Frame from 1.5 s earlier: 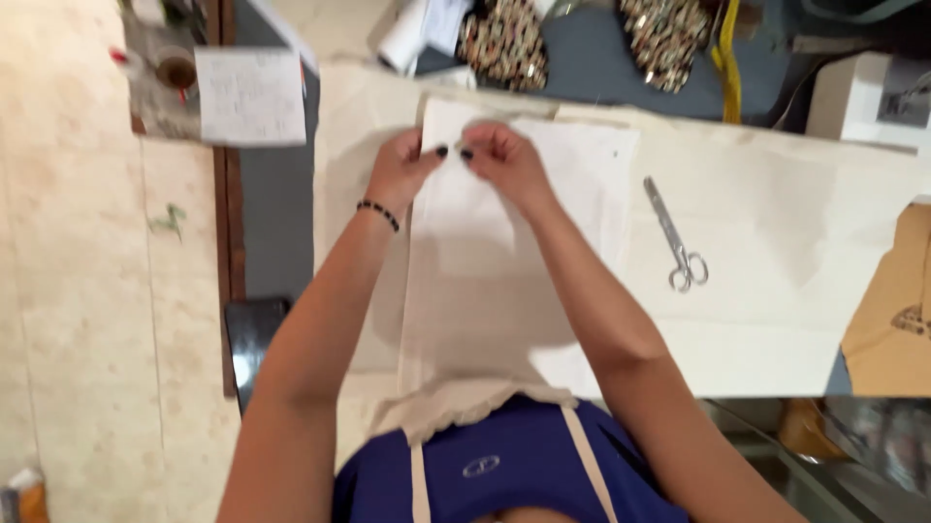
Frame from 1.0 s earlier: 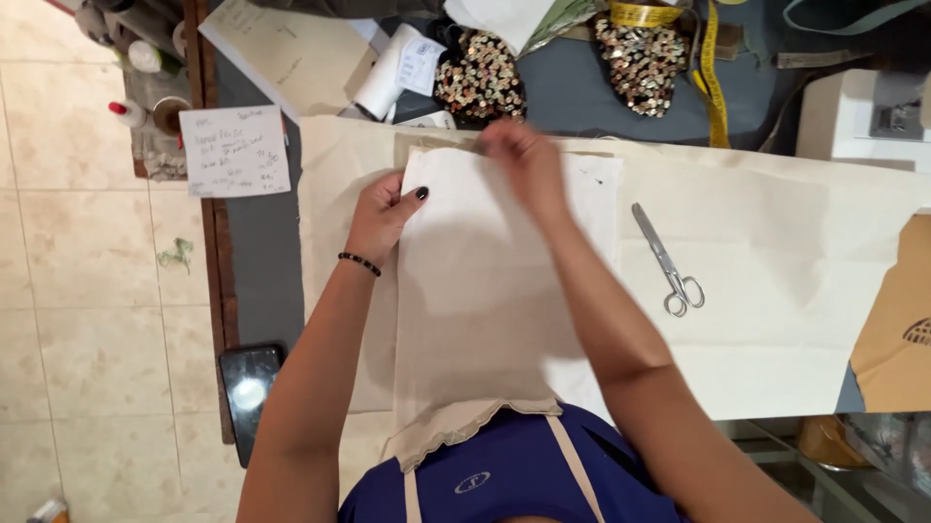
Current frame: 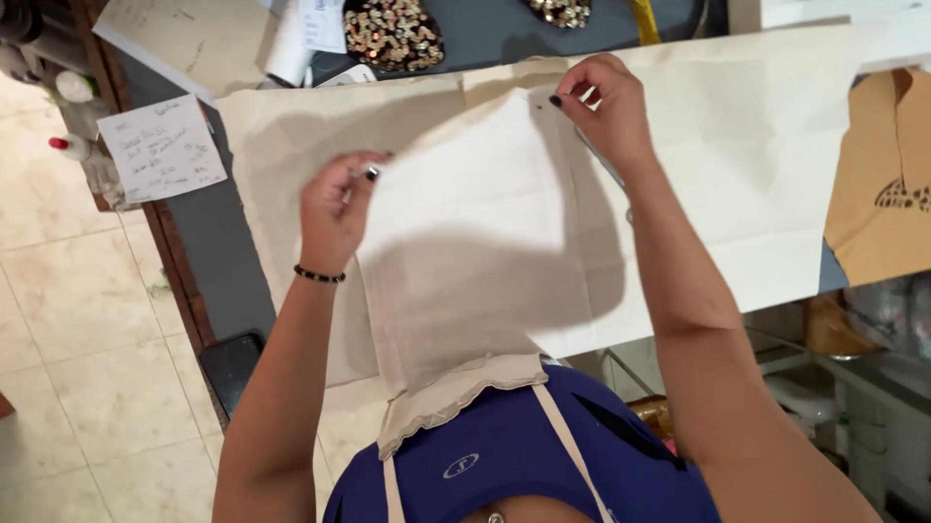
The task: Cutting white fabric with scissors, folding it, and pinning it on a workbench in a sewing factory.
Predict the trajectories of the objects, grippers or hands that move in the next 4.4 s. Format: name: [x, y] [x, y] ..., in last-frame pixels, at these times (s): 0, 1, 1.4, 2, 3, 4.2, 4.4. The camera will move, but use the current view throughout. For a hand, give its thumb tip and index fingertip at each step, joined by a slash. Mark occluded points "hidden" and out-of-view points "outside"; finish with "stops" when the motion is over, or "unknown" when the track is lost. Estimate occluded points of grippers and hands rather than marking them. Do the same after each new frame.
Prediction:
white fabric rectangle: [473, 240] [459, 223] [458, 226] [455, 222] [471, 257] [449, 238] [457, 268]
left hand: [362, 172]/[383, 162] [353, 140]/[347, 140] [339, 146]/[344, 146] [349, 168]/[316, 137] [406, 351]/[388, 337] [382, 261]/[357, 254] [383, 270]/[382, 265]
right hand: [562, 98]/[561, 94] [467, 48]/[443, 36] [437, 101]/[414, 65] [541, 118]/[554, 68] [599, 325]/[606, 301] [525, 252]/[530, 240] [545, 251]/[540, 244]

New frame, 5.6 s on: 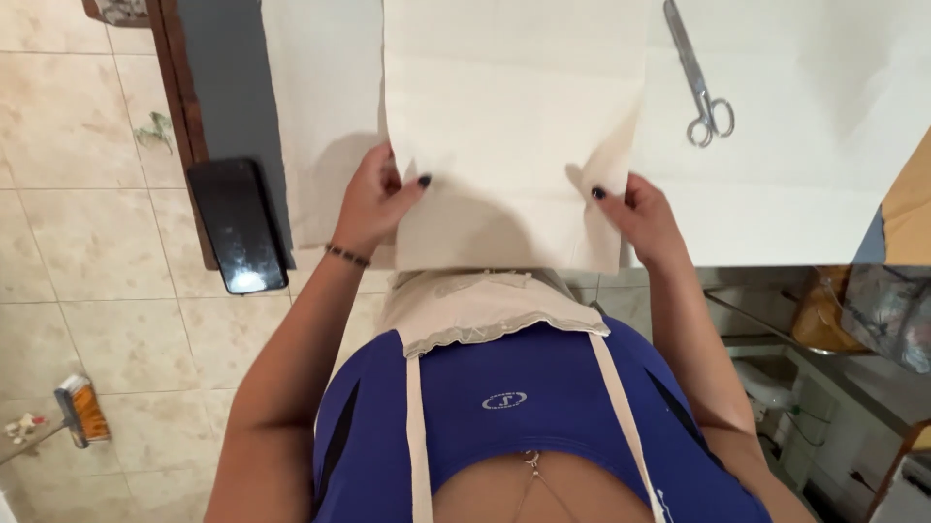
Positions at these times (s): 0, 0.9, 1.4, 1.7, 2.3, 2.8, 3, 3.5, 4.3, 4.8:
small cream fabric panel: [509, 116] [346, 123] [317, 144] stops
large folded cream fabric: [742, 145] [742, 145] [742, 145] [742, 145] [610, 162] [616, 130] [608, 132] [569, 131] [603, 120] [606, 128]
silver scissors: [697, 81] [697, 81] [689, 56] [689, 83] [816, 275] [863, 253] [862, 256] [852, 248] [711, 54] outside
left hand: [419, 177]/[406, 145] [250, 111]/[217, 54] [432, 241]/[447, 225] [398, 276]/[412, 260] [413, 259]/[411, 258] [406, 270]/[406, 270] [410, 282]/[406, 283] [432, 259]/[416, 238] [574, 58]/[588, 18] outside
right hand: [597, 191]/[599, 195] [605, 174]/[604, 161] [699, 89]/[711, 41] [676, 114]/[683, 106] [769, 268]/[783, 255] [819, 232]/[866, 239] [825, 239]/[839, 250] [821, 238]/[832, 243] [718, 78]/[724, 26] outside

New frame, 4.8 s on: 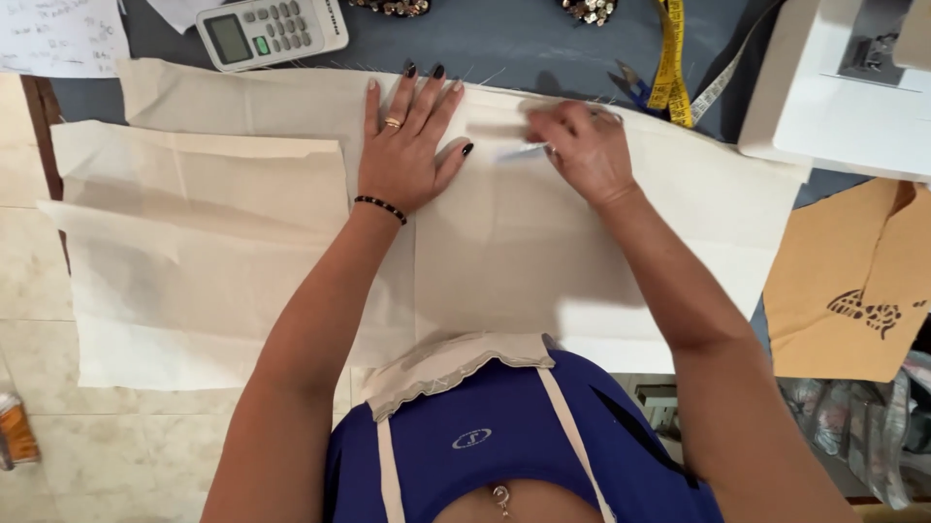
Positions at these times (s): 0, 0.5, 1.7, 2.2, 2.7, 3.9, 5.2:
silver scissors: [545, 148] hidden [517, 20] stops
wide white fabric piece: hidden hidden hidden hidden hidden outside [346, 275]

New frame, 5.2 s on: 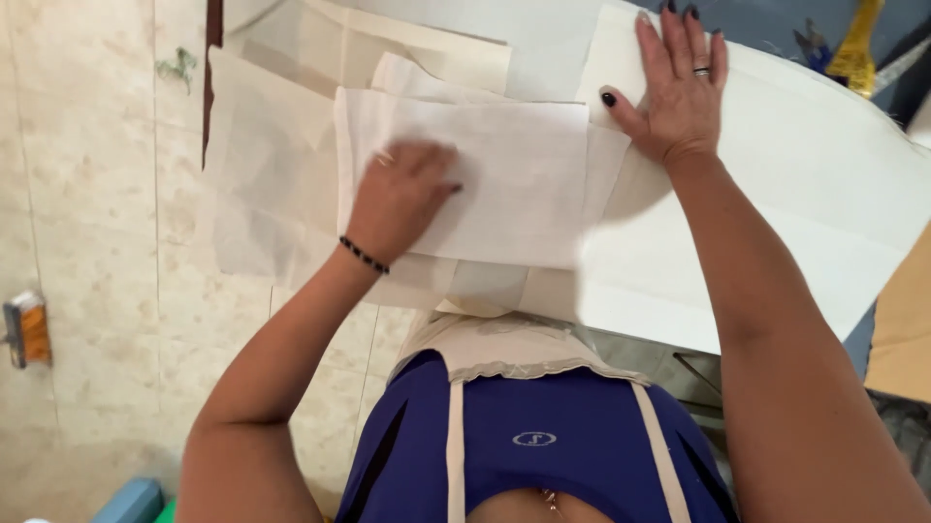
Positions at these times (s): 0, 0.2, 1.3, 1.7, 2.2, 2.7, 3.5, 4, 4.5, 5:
wide white fabric piece: [480, 182] [487, 174] [478, 208] [465, 211] [367, 183] [371, 175] [356, 160] [381, 162] [315, 219] [308, 221]
left hand: [454, 182]/[451, 155] [478, 145]/[462, 103] [383, 171]/[348, 143] [364, 191]/[381, 174] [262, 113]/[225, 61] [381, 77]/[384, 88] [386, 272]/[377, 268] [356, 277]/[350, 279] [199, 340]/[210, 331] [206, 329]/[207, 299]

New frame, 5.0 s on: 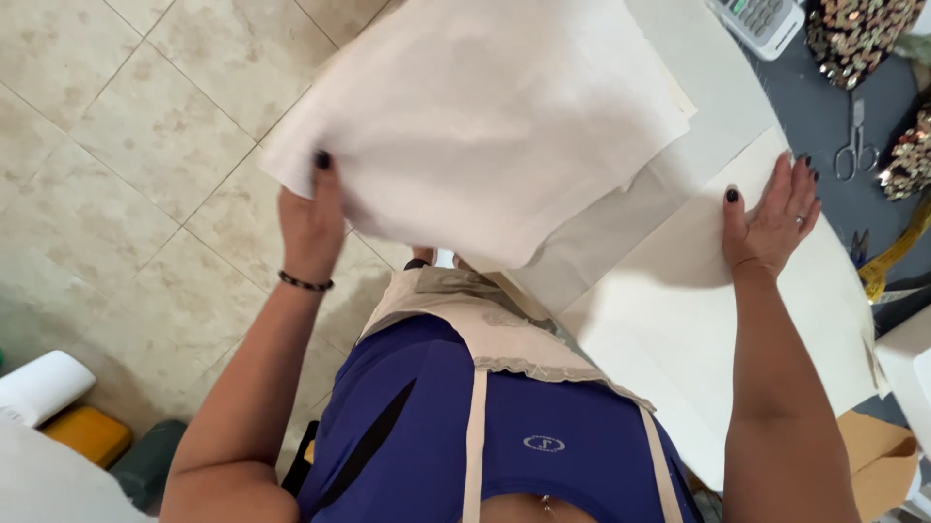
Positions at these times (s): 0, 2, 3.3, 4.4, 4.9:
left hand: [328, 153]/[331, 127] [465, 202]/[541, 187] [430, 230]/[458, 226] outside unknown
right hand: [734, 191]/[787, 157] [743, 178]/[793, 157] [731, 178]/[784, 143] stops

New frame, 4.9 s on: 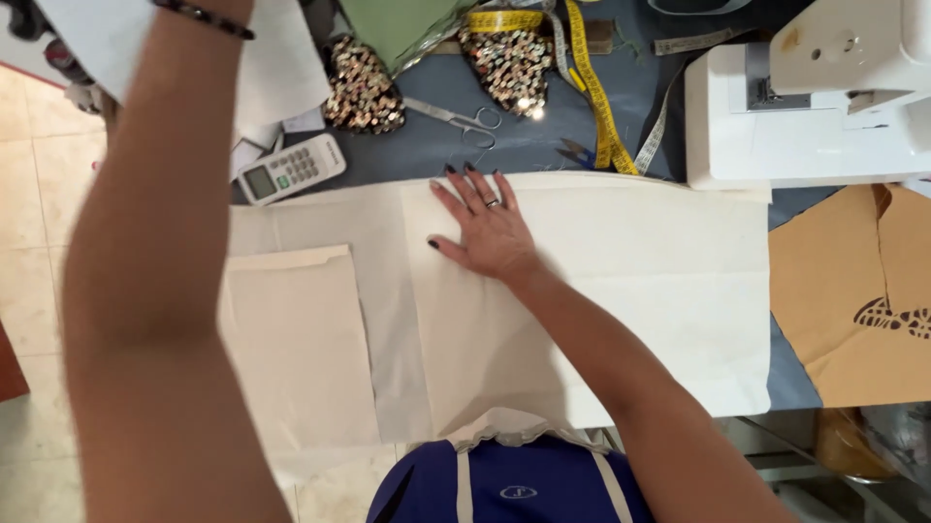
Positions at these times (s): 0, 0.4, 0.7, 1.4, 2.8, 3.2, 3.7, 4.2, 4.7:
narrow white fabric piece: [265, 129] [329, 229] [382, 312] [442, 370] [475, 320] [485, 313] [488, 309] [493, 317] [496, 315]
right hand: [432, 242]/[434, 185] [439, 236]/[429, 184] [450, 227]/[423, 186] [431, 232]/[424, 190] [470, 205]/[473, 172] [553, 214]/[581, 239] [555, 222]/[563, 203] [559, 422]/[571, 408] [579, 258]/[592, 250]

